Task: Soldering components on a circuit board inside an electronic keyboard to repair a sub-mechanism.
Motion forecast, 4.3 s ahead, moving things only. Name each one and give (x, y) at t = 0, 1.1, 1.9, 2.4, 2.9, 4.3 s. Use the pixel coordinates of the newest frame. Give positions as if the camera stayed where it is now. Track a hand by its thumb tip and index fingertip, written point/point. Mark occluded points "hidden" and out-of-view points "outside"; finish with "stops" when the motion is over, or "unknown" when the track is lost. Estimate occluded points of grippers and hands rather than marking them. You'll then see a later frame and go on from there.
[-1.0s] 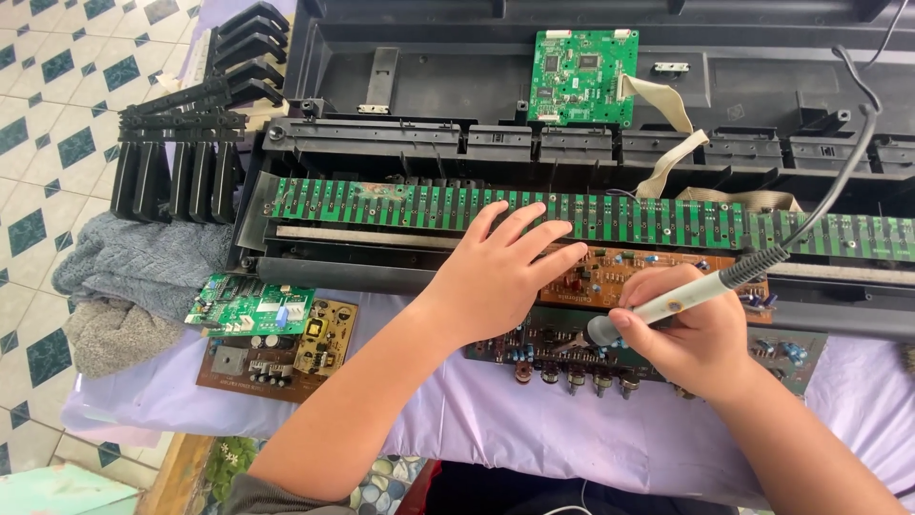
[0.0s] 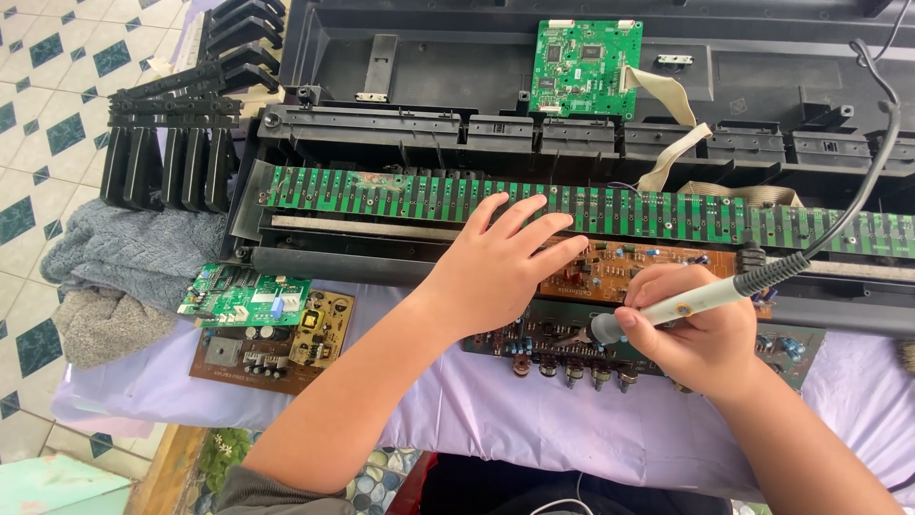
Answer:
white and grey soldering iron: (686, 303) (694, 326) (706, 328) (710, 311) stops
right hand: (624, 311)/(647, 308) (630, 323)/(652, 324) (642, 313)/(666, 322) (649, 303)/(672, 314) (646, 300)/(671, 322) (649, 300)/(679, 329)

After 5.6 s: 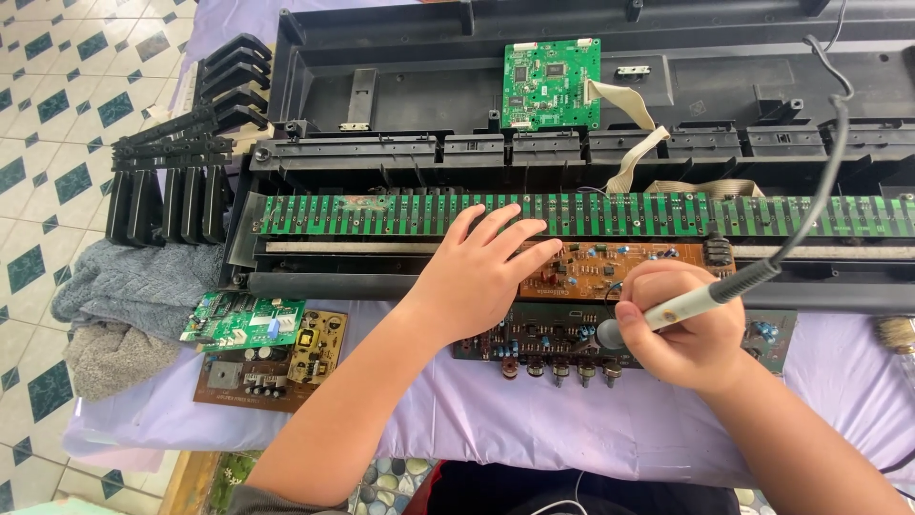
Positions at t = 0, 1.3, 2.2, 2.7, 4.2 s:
white and grey soldering iron: (676, 309) (676, 337) (687, 336) (682, 339) (700, 312)
right hand: (621, 300)/(635, 313) (621, 322)/(635, 331) (636, 317)/(661, 333) (631, 320)/(656, 333) (645, 296)/(667, 312)

